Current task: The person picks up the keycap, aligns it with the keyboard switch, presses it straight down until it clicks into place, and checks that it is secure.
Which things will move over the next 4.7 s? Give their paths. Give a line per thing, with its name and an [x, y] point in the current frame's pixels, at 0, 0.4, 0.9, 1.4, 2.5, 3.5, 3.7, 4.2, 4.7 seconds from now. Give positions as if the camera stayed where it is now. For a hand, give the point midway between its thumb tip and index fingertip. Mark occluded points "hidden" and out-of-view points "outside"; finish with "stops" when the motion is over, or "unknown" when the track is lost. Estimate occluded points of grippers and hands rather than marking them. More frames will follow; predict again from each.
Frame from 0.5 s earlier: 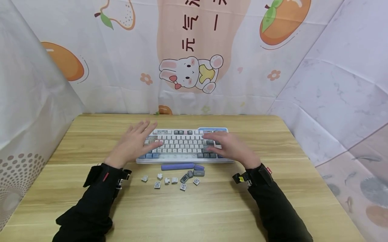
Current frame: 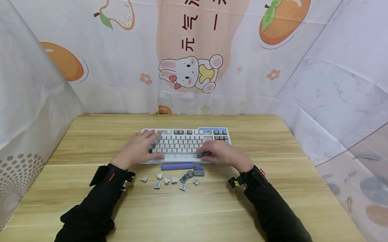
short purple keycap: [199, 167] [199, 167] [198, 167] [196, 168] [207, 144] [209, 136] stops
right hand: [202, 158] [202, 166] [202, 167] [201, 171] [211, 145] [212, 137] stops

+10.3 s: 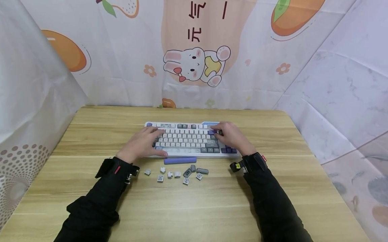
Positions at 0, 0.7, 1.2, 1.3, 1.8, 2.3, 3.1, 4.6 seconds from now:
right hand: [216, 132] [215, 132] [215, 132] [215, 132] [215, 133] [214, 134] [207, 141] [206, 168]

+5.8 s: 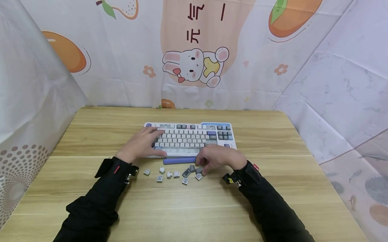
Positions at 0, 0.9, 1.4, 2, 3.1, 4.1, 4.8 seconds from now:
wide gray keycap: [199, 170] [200, 169] [200, 169] [199, 163] [213, 138] [211, 140] [211, 141]
right hand: [203, 173] [204, 175] [204, 174] [202, 167] [216, 141] stops

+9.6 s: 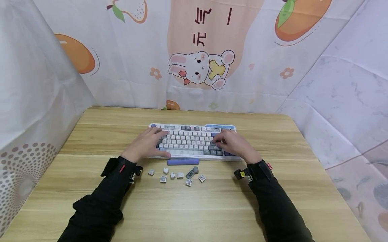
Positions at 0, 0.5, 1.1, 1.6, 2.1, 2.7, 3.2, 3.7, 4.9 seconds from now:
purple spacebar keycap: [183, 162] [183, 162] [183, 162] [183, 162] [183, 162] [184, 162] [185, 165] [185, 165] [183, 154]
left hand: [172, 144] [172, 145] [172, 144] [172, 145] [179, 157] [179, 168] [178, 170] [178, 169] [173, 155]
right hand: [218, 144] [218, 145] [217, 145] [213, 146] [203, 155] [200, 163] [200, 166] [200, 166] [197, 157]

